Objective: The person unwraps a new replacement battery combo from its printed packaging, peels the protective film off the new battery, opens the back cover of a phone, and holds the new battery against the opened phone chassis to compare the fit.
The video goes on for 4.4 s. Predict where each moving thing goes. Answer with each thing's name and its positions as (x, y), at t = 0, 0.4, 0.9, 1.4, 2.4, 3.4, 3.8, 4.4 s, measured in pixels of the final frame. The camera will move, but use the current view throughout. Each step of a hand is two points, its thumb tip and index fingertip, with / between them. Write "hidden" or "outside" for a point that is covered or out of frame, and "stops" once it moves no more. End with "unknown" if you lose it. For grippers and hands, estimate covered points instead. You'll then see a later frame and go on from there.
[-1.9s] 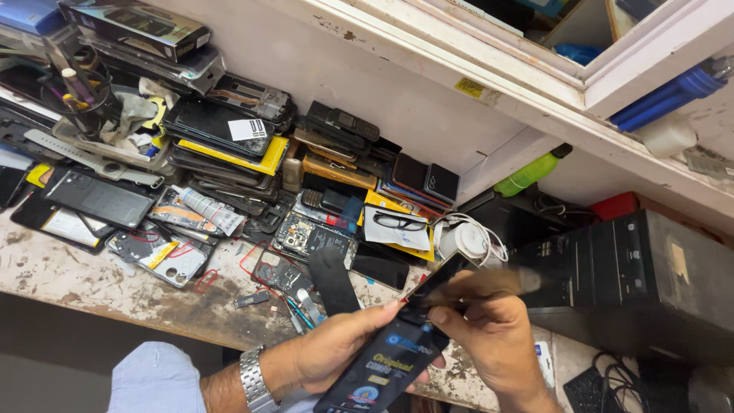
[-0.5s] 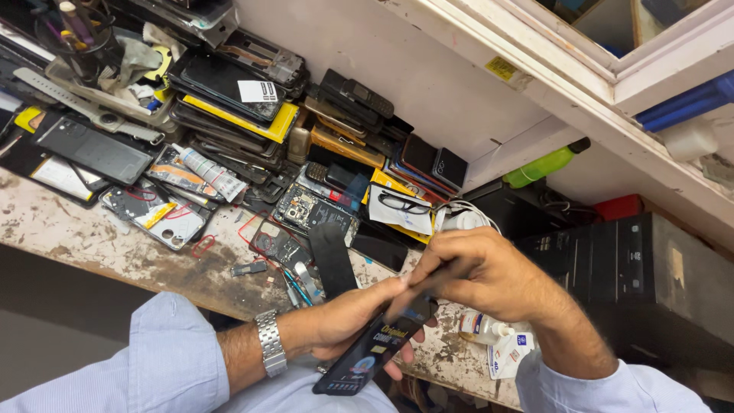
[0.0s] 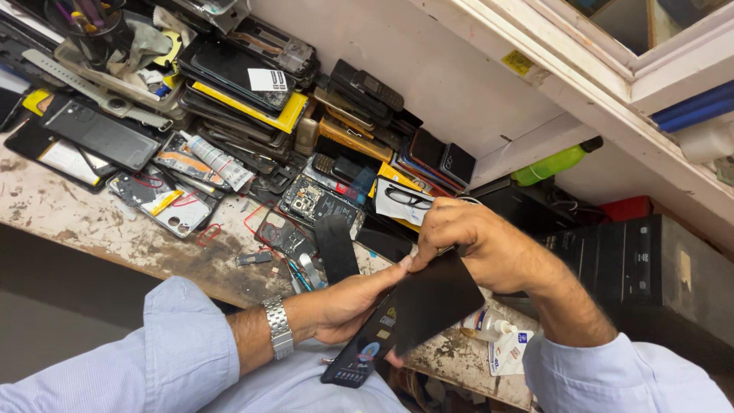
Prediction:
replacement screen panel with printed black front and yellow back: (369, 340) (368, 346) (350, 359) hidden hidden (351, 297) (363, 259) (371, 279)
black phone chassis: hidden hidden hidden hidden hidden (343, 292) (356, 254) (364, 275)
thin black card with gold Super X print: (436, 301) (418, 322) (371, 363) (349, 370) (334, 392) (461, 233) (379, 275) (440, 283)
left hand: (404, 258)/(429, 308) (404, 266)/(429, 298) (410, 284)/(426, 302) (388, 275)/(409, 298) (381, 271)/(404, 286) (350, 278)/(370, 257) (361, 247)/(365, 217) (377, 279)/(375, 228)
right hand: (422, 282)/(416, 270) (426, 282)/(404, 280) (411, 320)/(380, 318) (389, 331)/(370, 326) (372, 357)/(354, 348) (429, 271)/(440, 246) (367, 296)/(388, 273) (391, 292)/(393, 244)

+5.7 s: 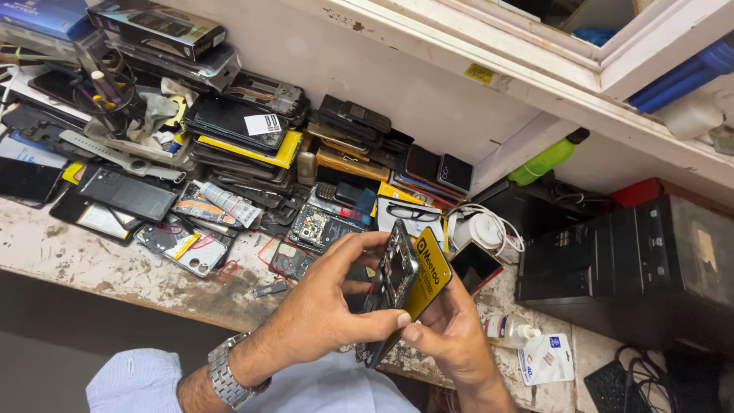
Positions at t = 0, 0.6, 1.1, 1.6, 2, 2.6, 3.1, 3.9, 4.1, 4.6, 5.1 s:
replacement screen panel with printed black front and yellow back: (422, 281) (413, 281) (392, 281) (295, 249) (293, 253) (318, 240) (302, 255) (273, 249) (279, 252) (304, 247) (316, 243)
black phone chassis: (390, 289) (380, 289) (366, 284) (310, 248) (314, 248) (319, 248) (324, 248) (291, 253) (297, 252) (324, 249) (344, 240)
thin black card with gold Super X print: (428, 287) (428, 287) (428, 287) (428, 287) (428, 287) (428, 287) (428, 287) (428, 287) (393, 286) (396, 278) (545, 359)
left hand: (400, 318)/(390, 237) (387, 326)/(376, 234) (366, 321)/(360, 231) (254, 229)/(312, 201) (250, 215)/(317, 200) (265, 226)/(284, 196) (328, 258)/(314, 234) (300, 264)/(285, 216) (304, 263)/(285, 211) (333, 262)/(314, 221) (361, 264)/(321, 213)
right hand: (407, 328)/(416, 254) (399, 335)/(412, 244) (385, 337)/(397, 241) (357, 343)/(359, 272) (339, 328)/(334, 290) (367, 315)/(366, 277) (365, 341)/(352, 303) (389, 300)/(389, 282) (376, 309)/(398, 291) (398, 295)/(408, 290) (427, 328)/(449, 333)

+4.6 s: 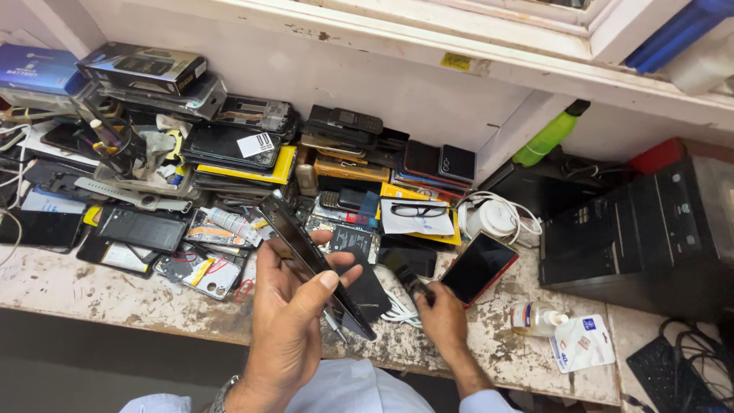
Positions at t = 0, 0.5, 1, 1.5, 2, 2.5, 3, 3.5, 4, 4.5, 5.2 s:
replacement screen panel with printed black front and yellow back: (300, 264) (312, 259) (328, 255) (336, 246) (341, 242) (348, 246) (333, 234) (324, 242) (321, 242) (318, 246) (326, 254)
black phone chassis: (321, 264) (340, 252) (352, 241) (364, 233) (367, 226) (376, 227) (360, 222) (348, 227) (341, 226) (337, 230) (342, 238)
thin black card with gold Super X print: (408, 279) (536, 366) (427, 334) (466, 325) (464, 274) (432, 255) (475, 310) (448, 281) (445, 319) (444, 291) (454, 296)
left hand: (330, 277)/(309, 236) (358, 275)/(314, 228) (376, 267)/(324, 219) (384, 255)/(328, 209) (380, 247)/(333, 204) (385, 254)/(334, 206) (368, 236)/(338, 206) (350, 239)/(326, 210) (343, 234)/(329, 214) (336, 236)/(324, 218) (346, 241)/(327, 219)
right hand: (417, 293)/(427, 286) (438, 330)/(460, 333) (414, 325)/(435, 332) (410, 314)/(419, 304) (403, 308)/(407, 293) (400, 309)/(403, 302) (401, 304)/(398, 304) (385, 308)/(388, 307) (378, 307)/(383, 300) (372, 305)/(372, 302) (427, 314)/(430, 310)

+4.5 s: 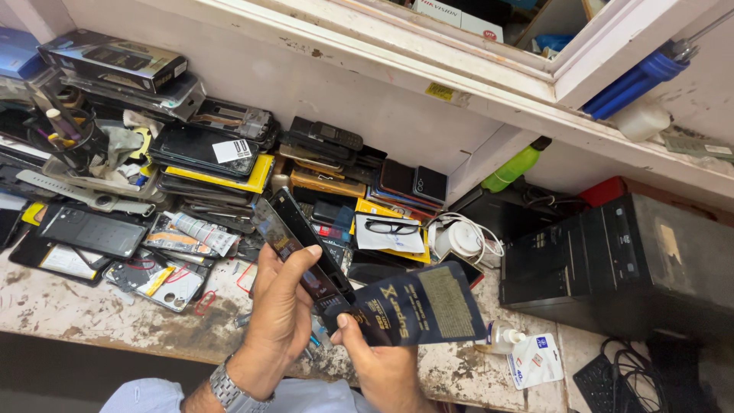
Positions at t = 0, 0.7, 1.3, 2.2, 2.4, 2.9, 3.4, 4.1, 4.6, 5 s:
replacement screen panel with printed black front and yellow back: (294, 258) (301, 267) (304, 274) (308, 272) (302, 272) (287, 275) (286, 274) (296, 292) (295, 302) (301, 298)
black phone chassis: (314, 243) (319, 251) (319, 265) (323, 266) (322, 268) (312, 268) (310, 267) (319, 286) stops
thin black card with gold Super X print: (415, 307) (416, 310) (377, 288) stops
left hand: (313, 249)/(300, 230) (323, 254)/(304, 231) (319, 266)/(309, 243) (324, 277)/(317, 245) (321, 278)/(312, 242) (305, 280)/(301, 237) (296, 276)/(300, 240) (317, 305)/(301, 238) (318, 319)/(296, 239) (319, 303)/(302, 248)
right hand: (344, 321)/(343, 317) (394, 331)/(398, 327) (391, 333)/(389, 318) (368, 342)/(369, 317) (368, 340)/(370, 316) (360, 340)/(363, 316) (356, 343)/(358, 318) (376, 357)/(385, 347) (384, 362)/(394, 352) (380, 355)/(391, 346)

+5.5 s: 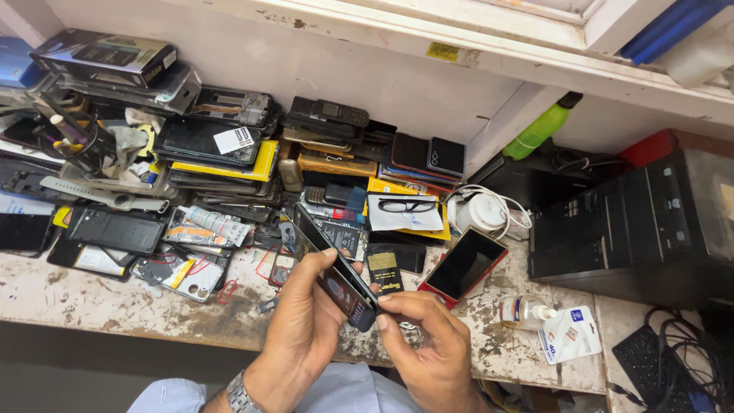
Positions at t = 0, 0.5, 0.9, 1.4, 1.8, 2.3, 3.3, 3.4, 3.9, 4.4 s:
replacement screen panel with printed black front and yellow back: (333, 279) (332, 273) (333, 272) (337, 265) (337, 264) (332, 262) (348, 272) (352, 274) (368, 285) (363, 296)
black phone chassis: (341, 259) (341, 255) (340, 253) (344, 244) (344, 243) (340, 240) (367, 249) (374, 252) (395, 253) (394, 263)
left hand: (326, 253)/(336, 253) (325, 248)/(334, 251) (328, 248)/(335, 248) (333, 243)/(330, 240) (333, 238)/(330, 240) (332, 236)/(332, 235) (354, 256)/(343, 241) (359, 259)/(348, 244) (374, 275)/(363, 240) (367, 294)/(363, 250)
right hand: (383, 322)/(385, 301) (379, 315)/(385, 291) (385, 309)/(394, 287) (387, 302)/(396, 279) (384, 301)/(398, 272) (377, 305)/(391, 268) (397, 313)/(413, 270) (401, 316)/(418, 274) (430, 322)/(455, 278) (434, 338)/(462, 287)

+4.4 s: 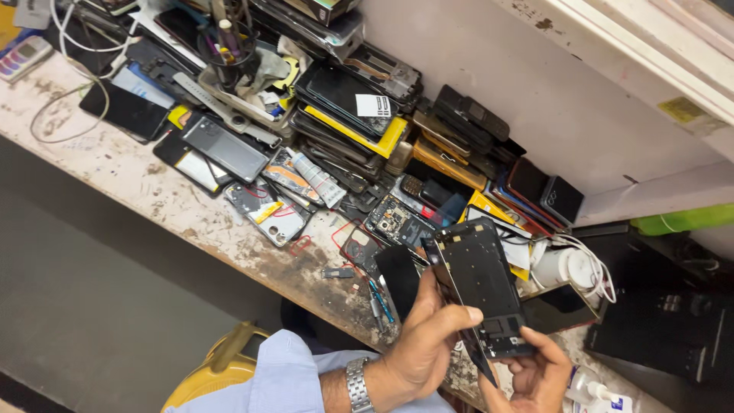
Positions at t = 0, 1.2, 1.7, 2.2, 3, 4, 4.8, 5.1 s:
replacement screen panel with printed black front and yellow back: (459, 312) outside (523, 370) (411, 253) (367, 232) (304, 222) (302, 222) (308, 224)
black phone chassis: (482, 287) outside (561, 378) (464, 247) (433, 225) (387, 219) (387, 220) (381, 223)
left hand: (472, 315)/(467, 265) outside/(582, 370) (522, 377)/(559, 340) (407, 245)/(431, 223) (351, 215)/(381, 193) (282, 174)/(349, 190) (277, 168)/(347, 190) (275, 169)/(345, 188)
right hand: (482, 370)/(533, 335) outside outside unknown

